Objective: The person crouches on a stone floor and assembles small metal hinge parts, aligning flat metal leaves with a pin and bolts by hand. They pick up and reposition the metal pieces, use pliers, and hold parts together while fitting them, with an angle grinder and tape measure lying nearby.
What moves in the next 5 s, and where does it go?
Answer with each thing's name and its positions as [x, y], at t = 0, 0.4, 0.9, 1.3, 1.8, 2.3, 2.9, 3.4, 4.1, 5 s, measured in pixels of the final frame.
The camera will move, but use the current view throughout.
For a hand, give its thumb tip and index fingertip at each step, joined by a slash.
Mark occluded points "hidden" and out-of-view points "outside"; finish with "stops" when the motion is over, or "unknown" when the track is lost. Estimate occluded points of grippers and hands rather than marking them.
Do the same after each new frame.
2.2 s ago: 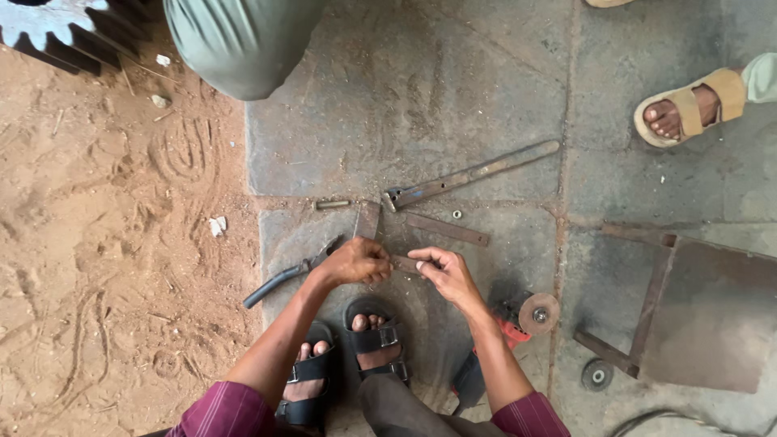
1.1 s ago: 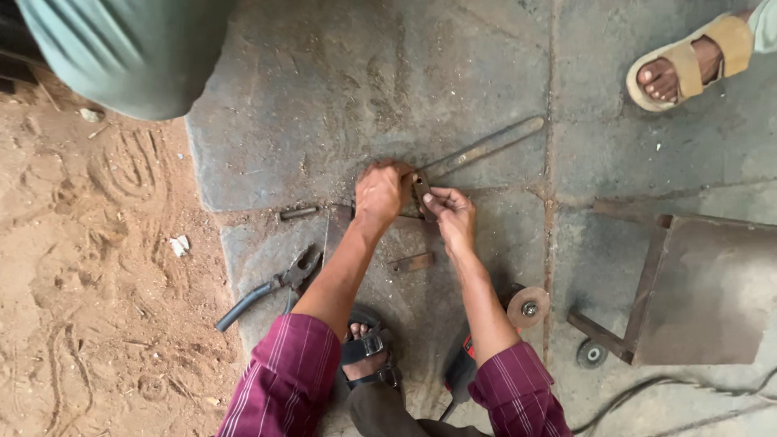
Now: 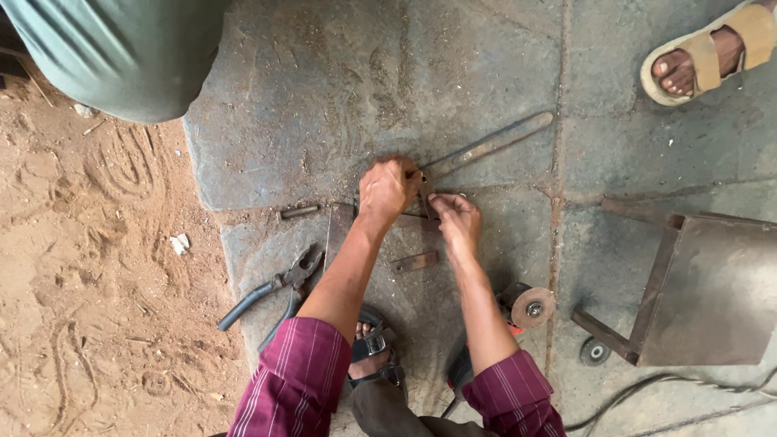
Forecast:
right hand: [431, 193]/[433, 195] [433, 188]/[434, 196] [433, 189]/[434, 195] [430, 193]/[433, 195] [442, 191]/[441, 198] [440, 192]/[436, 200] [436, 195]/[435, 202] [438, 193]/[433, 198] [434, 190]/[433, 199] [433, 229]/[437, 210]

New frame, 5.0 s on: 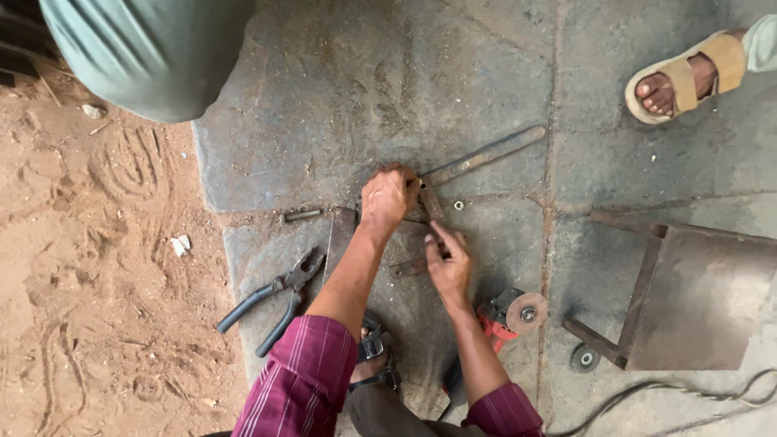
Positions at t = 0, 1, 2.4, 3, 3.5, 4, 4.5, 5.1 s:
straight flat metal strip: [420, 229] [420, 253] [431, 227] stops
right hand: [429, 236]/[434, 217] [420, 260]/[421, 252] [432, 237]/[439, 229] [429, 235]/[436, 227] [431, 239]/[440, 232] [433, 239]/[439, 234] [431, 234]/[437, 230] [429, 233]/[435, 229]

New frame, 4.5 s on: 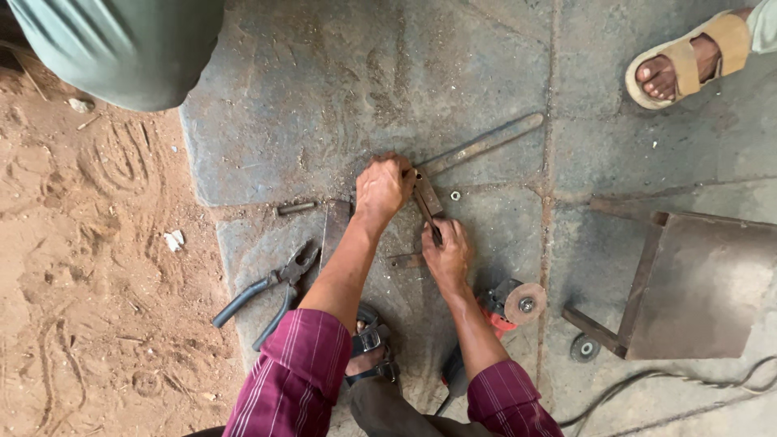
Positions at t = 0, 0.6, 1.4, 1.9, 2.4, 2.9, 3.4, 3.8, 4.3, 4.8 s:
right hand: [429, 226]/[435, 221] [427, 225]/[432, 221] [426, 223]/[434, 216] [420, 221]/[444, 207] [423, 221]/[442, 198] [423, 223]/[441, 201] [415, 228]/[436, 208] [432, 247]/[437, 239] [434, 238]/[432, 233] [434, 233]/[431, 232]

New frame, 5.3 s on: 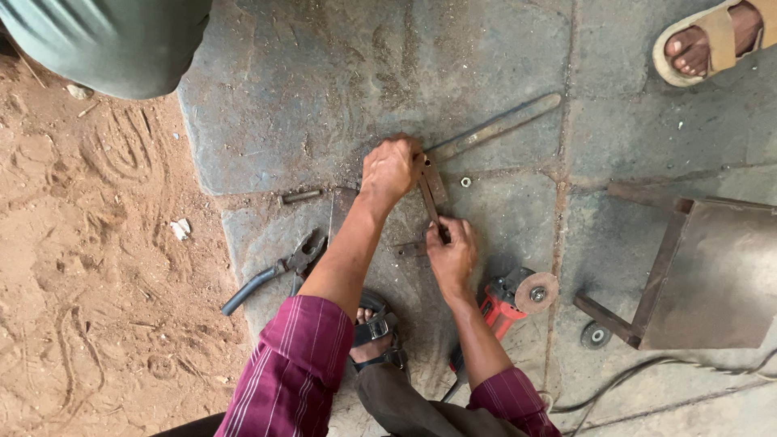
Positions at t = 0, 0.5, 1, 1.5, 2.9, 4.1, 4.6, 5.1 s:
short rusty metal plate with hole: [433, 181] [434, 181] [434, 181] [435, 182] [424, 204] [433, 122] [430, 201] [427, 223]
curved metal strip: [341, 212] [341, 212] [341, 212] [341, 212] [341, 212] [408, 128] [401, 114] [401, 114]
pliers with dark blue handles: [289, 268] [289, 268] [289, 268] [289, 268] [295, 267] [305, 249] [346, 252] [349, 268]
left hand: [420, 156]/[413, 156] [422, 155]/[416, 154] [419, 156]/[414, 157] [420, 156]/[414, 155] [295, 238]/[284, 234] [312, 244]/[302, 238] [341, 265]/[354, 248] [349, 282]/[350, 260]
right hand: [434, 225]/[441, 220] [436, 224]/[443, 219] [436, 223]/[443, 220] [435, 224]/[443, 219] [437, 214]/[434, 207] [415, 138]/[418, 129] [439, 220]/[436, 191] [432, 229]/[419, 213]

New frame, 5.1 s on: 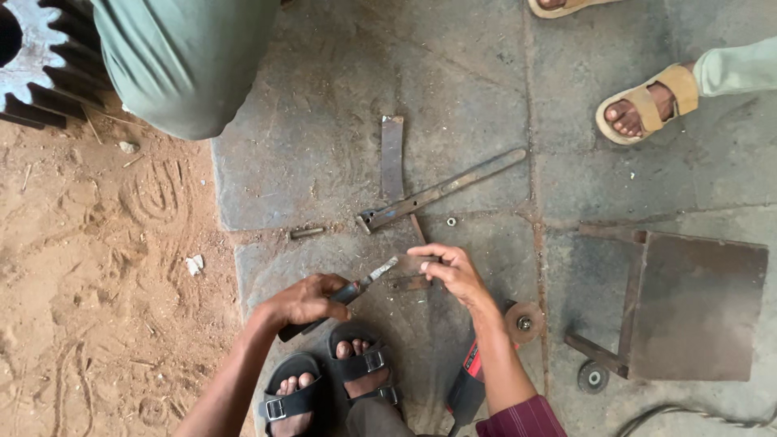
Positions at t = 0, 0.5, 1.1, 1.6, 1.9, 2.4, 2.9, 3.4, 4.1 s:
short rusty metal plate with hole: [419, 263] [465, 251] [415, 294] [420, 286] [420, 287] [418, 283] [408, 273] [391, 288] [393, 289]
pliers with dark blue handles: [346, 294] [326, 287] [293, 306] stops
left hand: [346, 318]/[347, 299] [322, 306]/[317, 295] [416, 293]/[425, 279] [417, 286]/[427, 270] [412, 282]/[423, 273] [410, 276]/[422, 268] [413, 271]/[414, 236] [381, 269]/[384, 259] [345, 300]/[345, 277]
right hand: [424, 268]/[412, 254] [468, 265]/[472, 243] [415, 306]/[413, 289] [423, 299]/[424, 285] [423, 298]/[423, 285] [427, 293]/[422, 277] [426, 275]/[423, 260] [395, 286]/[393, 270] [394, 286]/[389, 273]

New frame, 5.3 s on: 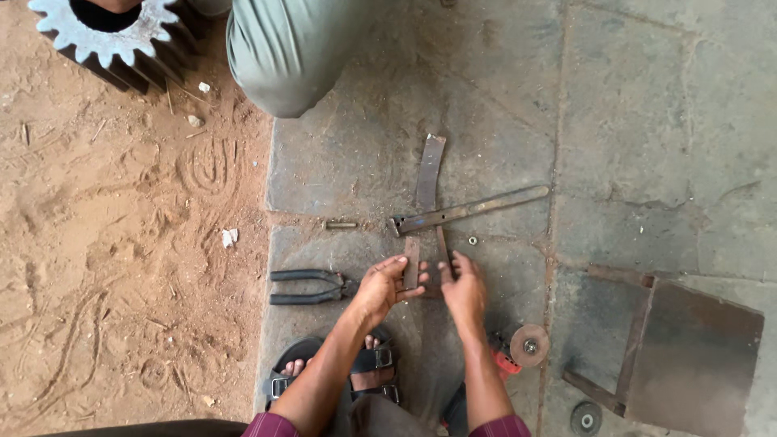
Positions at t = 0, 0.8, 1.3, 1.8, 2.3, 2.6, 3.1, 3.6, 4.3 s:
short rusty metal plate with hole: [412, 261] [398, 250] [398, 244] [404, 239] stops
straight flat metal strip: [444, 255] [460, 243] [422, 263] [415, 263] [415, 258] [417, 258] [415, 271] [418, 263] [403, 263]
left hand: [401, 260]/[411, 258] [389, 251]/[402, 242] [388, 247]/[400, 237] [397, 248]/[408, 236] [401, 246]/[411, 233] [403, 247]/[412, 233] [401, 249]/[409, 235] [405, 247]/[412, 234] [390, 241]/[416, 235]
right hand: [444, 266]/[455, 254] [453, 253]/[453, 253] [421, 278]/[424, 274] [417, 271]/[418, 276] [418, 268]/[418, 272] [419, 269]/[419, 271] [418, 282]/[418, 283] [420, 276]/[420, 278] [405, 278]/[411, 279]

